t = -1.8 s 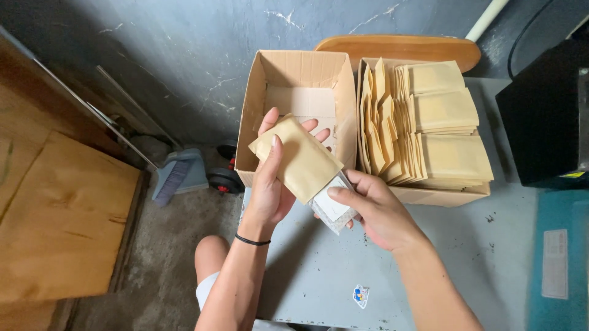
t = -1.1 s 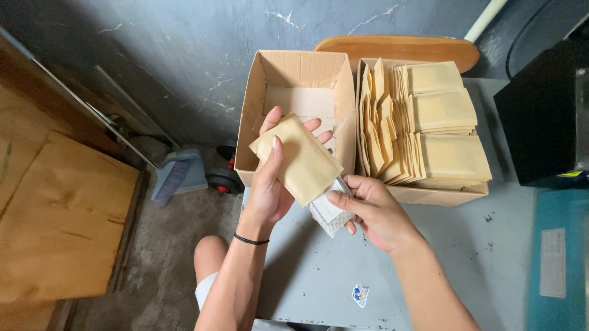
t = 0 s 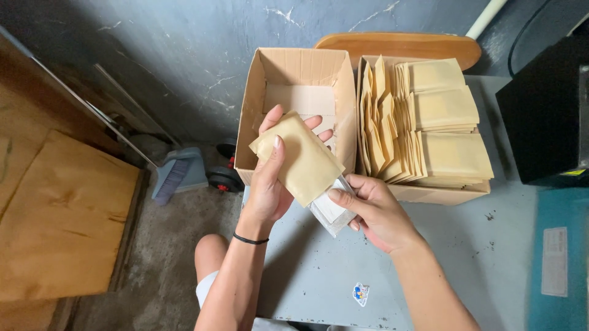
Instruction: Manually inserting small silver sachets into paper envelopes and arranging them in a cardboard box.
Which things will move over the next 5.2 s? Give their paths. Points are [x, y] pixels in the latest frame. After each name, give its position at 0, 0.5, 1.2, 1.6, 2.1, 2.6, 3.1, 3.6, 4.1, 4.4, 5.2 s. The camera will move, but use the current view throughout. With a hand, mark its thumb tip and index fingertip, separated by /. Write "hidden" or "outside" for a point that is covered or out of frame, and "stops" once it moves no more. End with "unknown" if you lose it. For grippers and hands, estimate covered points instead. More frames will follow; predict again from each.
tan paper envelope: [297, 157] [300, 158] [301, 145] [304, 147] [293, 151] [293, 151] [320, 140] [292, 146] [295, 146] [299, 148] [298, 160]
silver sachet: [331, 206] [335, 204] [349, 184] [342, 177] [327, 181] [330, 180] [370, 178] [329, 189] [330, 188] [328, 189] [323, 197]
left hand: [277, 139]/[278, 108] [282, 140]/[279, 107] [288, 142]/[273, 120] [273, 137]/[269, 113] [283, 141]/[280, 121] [279, 135]/[315, 121] [304, 156]/[282, 122] [278, 139]/[322, 122] [276, 142]/[331, 129] [279, 142]/[334, 132] [265, 136]/[280, 114]
right hand: [330, 190]/[328, 199] [333, 188]/[331, 193] [344, 181]/[354, 161] [342, 175]/[336, 181] [325, 182]/[318, 190] [323, 184]/[319, 190] [354, 174]/[363, 166] [331, 179]/[328, 165] [329, 185]/[329, 179] [332, 186]/[330, 186] [324, 192]/[326, 189]

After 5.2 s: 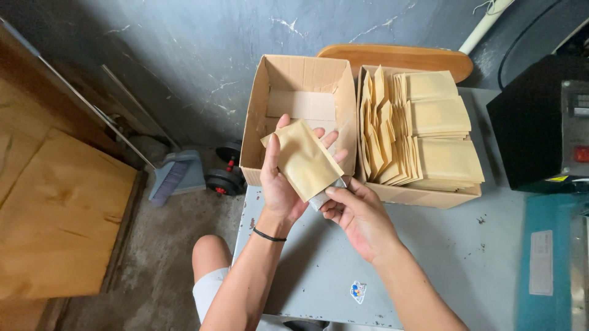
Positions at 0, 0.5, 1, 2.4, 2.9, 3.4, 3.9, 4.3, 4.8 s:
tan paper envelope: [303, 158] [300, 155] [304, 154] [353, 144] [349, 147] [334, 167] [362, 164] [381, 161] [444, 70]
silver sachet: [325, 195] [313, 182] [313, 183] hidden hidden hidden hidden hidden hidden
left hand: [273, 134]/[287, 115] [270, 129]/[285, 130] [274, 126]/[290, 116] [353, 170]/[353, 169] [358, 175]/[353, 185] [345, 160]/[342, 161] [351, 174]/[355, 167] [363, 170]/[361, 168] [358, 96]/[355, 103]
right hand: [326, 190]/[328, 187] [330, 196]/[329, 179] [325, 193]/[312, 177] [358, 166]/[355, 184] [364, 169]/[360, 189] [366, 171]/[367, 194] [386, 164]/[416, 193] [405, 168]/[439, 189] [463, 72]/[467, 103]

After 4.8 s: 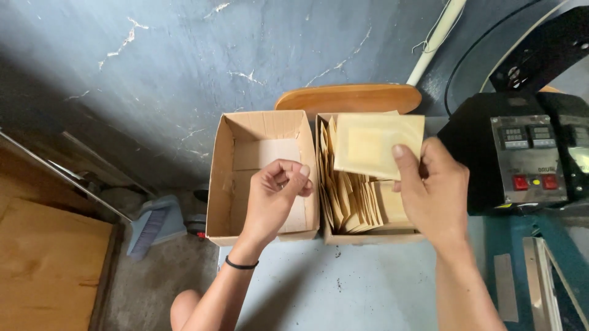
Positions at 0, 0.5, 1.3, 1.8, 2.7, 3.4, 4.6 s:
tan paper envelope: [378, 145] [365, 103] [342, 127] [340, 130] hidden hidden hidden
empty cardboard box: [263, 176] [263, 176] [263, 176] [263, 176] [263, 176] [264, 196] [262, 236]
cardboard box filled with envelopes: [375, 179] [375, 179] [375, 179] [375, 179] [375, 179] [377, 183] [378, 224]
left hand: [307, 170]/[307, 175] [315, 128]/[313, 118] [323, 141]/[323, 130] [327, 150]/[329, 142] [312, 214]/[315, 194] [312, 261]/[311, 265] [347, 287]/[341, 236]
right hand: [394, 147]/[403, 173] [373, 102]/[386, 117] [342, 136]/[349, 145] [342, 141]/[342, 147] [367, 205]/[359, 203] [349, 252]/[343, 249] [358, 279]/[347, 235]

